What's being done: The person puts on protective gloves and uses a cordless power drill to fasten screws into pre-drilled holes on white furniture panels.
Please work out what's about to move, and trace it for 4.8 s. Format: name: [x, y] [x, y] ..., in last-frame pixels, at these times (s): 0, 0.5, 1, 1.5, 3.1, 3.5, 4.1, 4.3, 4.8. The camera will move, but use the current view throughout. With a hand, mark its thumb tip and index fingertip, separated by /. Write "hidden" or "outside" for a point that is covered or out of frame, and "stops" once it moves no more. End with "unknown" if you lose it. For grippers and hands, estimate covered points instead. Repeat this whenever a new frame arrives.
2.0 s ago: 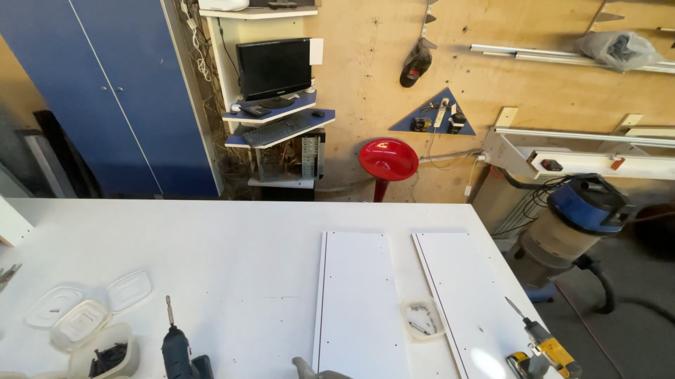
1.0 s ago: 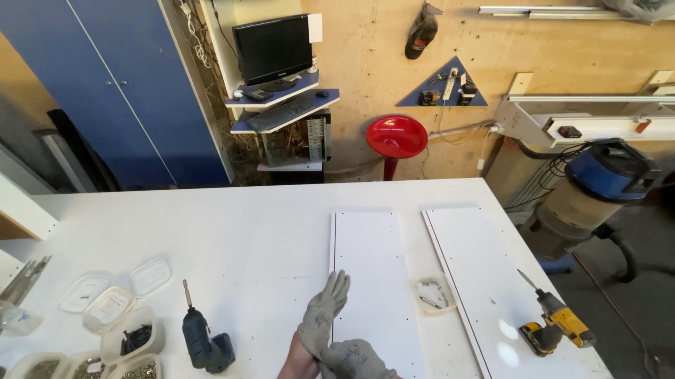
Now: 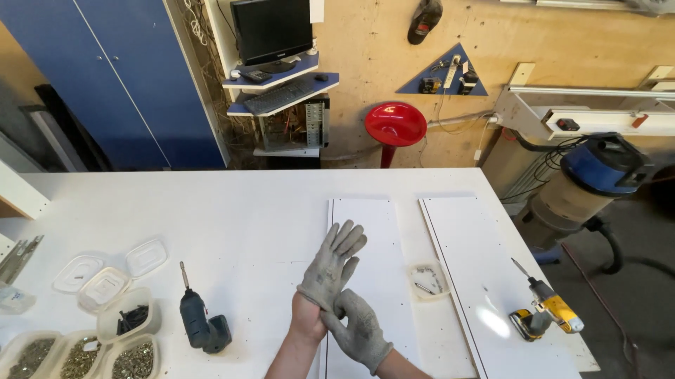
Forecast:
left hand: [326, 256]/[345, 225] [348, 262]/[359, 243] [385, 283]/[392, 257] [345, 318]/[319, 280] [335, 297]/[336, 294] [340, 301]/[338, 296] [356, 273]/[369, 273] [350, 270]/[372, 269] [334, 256]/[354, 258]
right hand: [328, 311]/[338, 316] [348, 299]/[348, 305] [374, 260]/[368, 273] [379, 269]/[378, 250] [348, 294]/[344, 301] [346, 320]/[363, 326] [335, 312]/[338, 325] [333, 311]/[338, 329] [321, 330]/[339, 333]

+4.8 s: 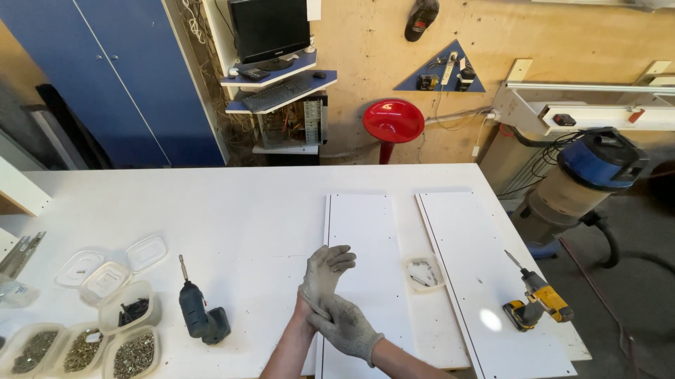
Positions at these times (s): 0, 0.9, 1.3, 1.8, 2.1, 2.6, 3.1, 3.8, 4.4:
yellow and black cordless drill: [541, 299] [541, 299] [541, 299] [541, 299] [541, 299] [540, 300] [511, 332] [494, 298] [428, 285]
small metal screw: hidden hidden hidden hidden hidden hidden hidden [407, 277] [359, 265]
left hand: [328, 244]/[348, 246] [278, 245]/[303, 229] [242, 243]/[287, 216] [213, 225]/[280, 220] [349, 310]/[340, 302] [439, 287]/[435, 290] [463, 285]/[466, 290] [402, 276]/[401, 273] [351, 265]/[354, 260]
right hand: [315, 314]/[332, 317] [272, 325]/[283, 334] [263, 328]/[270, 329] outside [412, 344]/[412, 352] [515, 307]/[531, 309] [520, 343]/[500, 335] [468, 315]/[473, 313] [406, 301]/[414, 300]

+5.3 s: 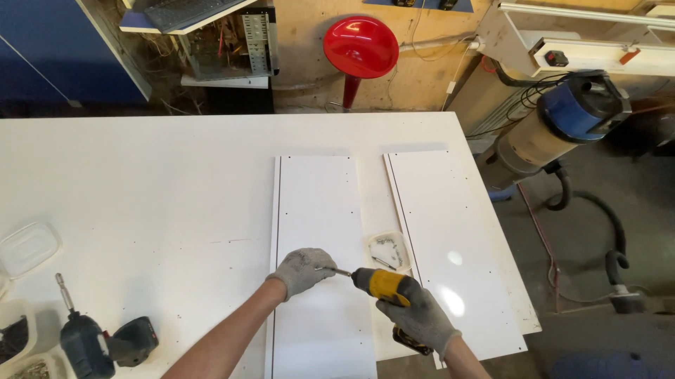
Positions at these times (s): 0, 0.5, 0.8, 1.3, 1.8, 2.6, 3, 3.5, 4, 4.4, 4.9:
yellow and black cordless drill: [388, 286] [371, 192] [370, 187] [365, 188] [367, 190] [361, 191] [363, 190] [364, 186] [364, 187] [365, 187] [391, 213]
small metal screw: [322, 266] [353, 216] [351, 215] [349, 217] [352, 219] [350, 223] hidden hidden hidden hidden hidden
left hand: [331, 271]/[334, 275] [359, 218]/[360, 213] [354, 218]/[357, 213] [353, 217]/[356, 212] [354, 215]/[353, 217] [356, 216]/[355, 216] [353, 214]/[358, 199] [372, 202]/[371, 183] [373, 204]/[372, 185] [374, 204]/[373, 184] [383, 228]/[374, 203]
right hand: [382, 305]/[395, 306] [372, 210]/[378, 213] [370, 203]/[375, 208] [367, 202]/[373, 209] [367, 208]/[375, 211] [366, 205]/[374, 210] [369, 205]/[377, 211] [368, 205]/[376, 212] [368, 204]/[376, 212] [369, 206]/[377, 212] [382, 232]/[390, 234]

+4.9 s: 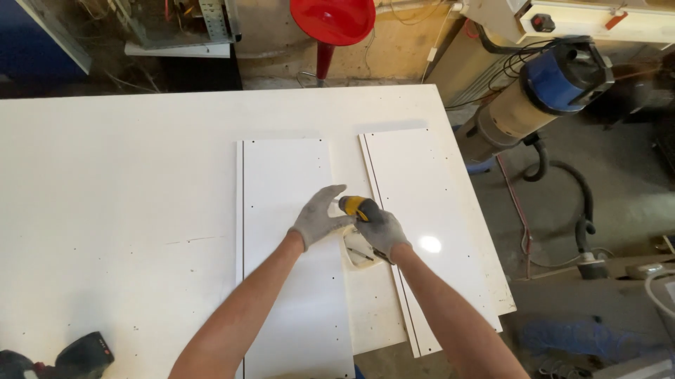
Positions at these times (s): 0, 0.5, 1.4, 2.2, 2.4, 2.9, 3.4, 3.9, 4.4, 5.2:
yellow and black cordless drill: [361, 210] [444, 315] [380, 296] [430, 332] [424, 337] [397, 312] [373, 302] [358, 307] [286, 256] [246, 184]
small metal screw: hidden hidden [308, 262] [347, 267] [348, 272] [313, 283] [282, 291] [282, 310] [263, 255] [256, 200]
left hand: [354, 222]/[344, 193] [368, 250]/[365, 249] [293, 260]/[296, 258] [346, 265]/[345, 268] [346, 267]/[346, 270] [305, 287]/[305, 280] [279, 293]/[281, 286] [271, 316]/[283, 320] [278, 256]/[278, 249] [263, 201]/[262, 194]
right hand: [353, 227]/[362, 226] [423, 319]/[431, 319] [361, 307]/[372, 306] [407, 338]/[414, 340] [404, 340]/[410, 343] [371, 325]/[383, 325] [352, 319]/[362, 316] [348, 326]/[358, 320] [293, 276]/[303, 273] [250, 194]/[263, 196]

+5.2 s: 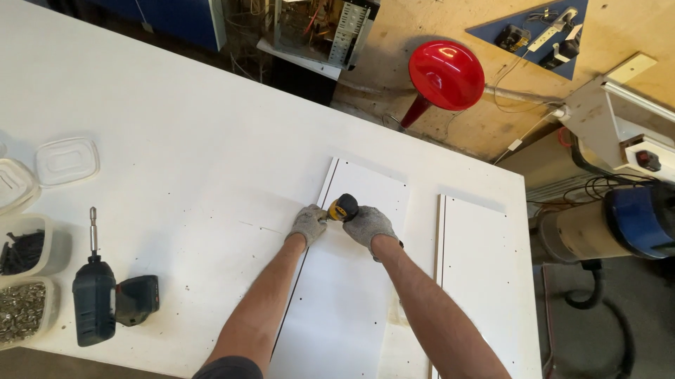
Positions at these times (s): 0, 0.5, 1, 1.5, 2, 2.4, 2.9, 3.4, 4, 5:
yellow and black cordless drill: [343, 208] [341, 207] [338, 206] [337, 207] [343, 207] [348, 214] [350, 206] [348, 206] [356, 219] outside
left hand: [327, 223]/[329, 216] [331, 222]/[328, 219] [330, 222]/[327, 221] [331, 223]/[327, 222] [331, 224]/[329, 220] [367, 204]/[366, 200] [361, 188]/[360, 195] [358, 190]/[359, 196] [371, 206]/[370, 211] [411, 297]/[412, 293]
right hand: [344, 219]/[351, 226] [343, 219]/[349, 226] [341, 218]/[348, 225] [342, 222]/[349, 226] [345, 221]/[354, 227] [345, 224]/[354, 229] [348, 225]/[354, 230] [345, 222]/[351, 228] [345, 229]/[352, 236] outside

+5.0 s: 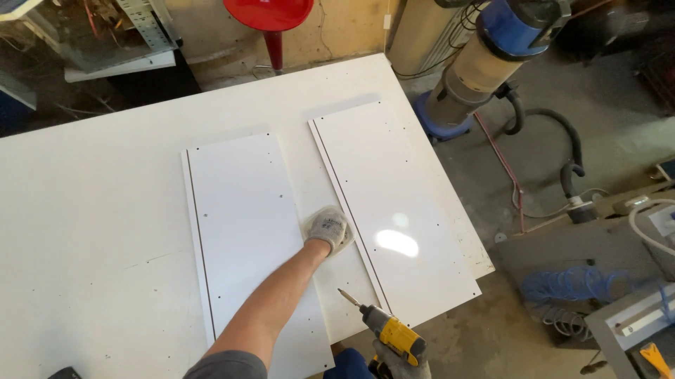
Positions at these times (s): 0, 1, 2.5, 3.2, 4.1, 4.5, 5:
yellow and black cordless drill: [395, 335] [372, 306] [386, 320] [301, 278] [296, 269] [296, 270] [301, 264]
small metal screw: hidden [289, 286] [296, 318] [290, 272] [296, 263] [296, 268] [300, 267]
left hand: [329, 226]/[327, 223] [274, 282]/[280, 280] [289, 324]/[298, 316] [303, 279]/[302, 270] [302, 265]/[305, 261] [307, 267]/[305, 266] [308, 268]/[302, 273]
right hand: [384, 337]/[396, 331] [359, 311]/[358, 297] [367, 341]/[381, 336] [304, 301]/[321, 295] [300, 281]/[311, 283] [303, 282]/[313, 286] [309, 279]/[318, 282]

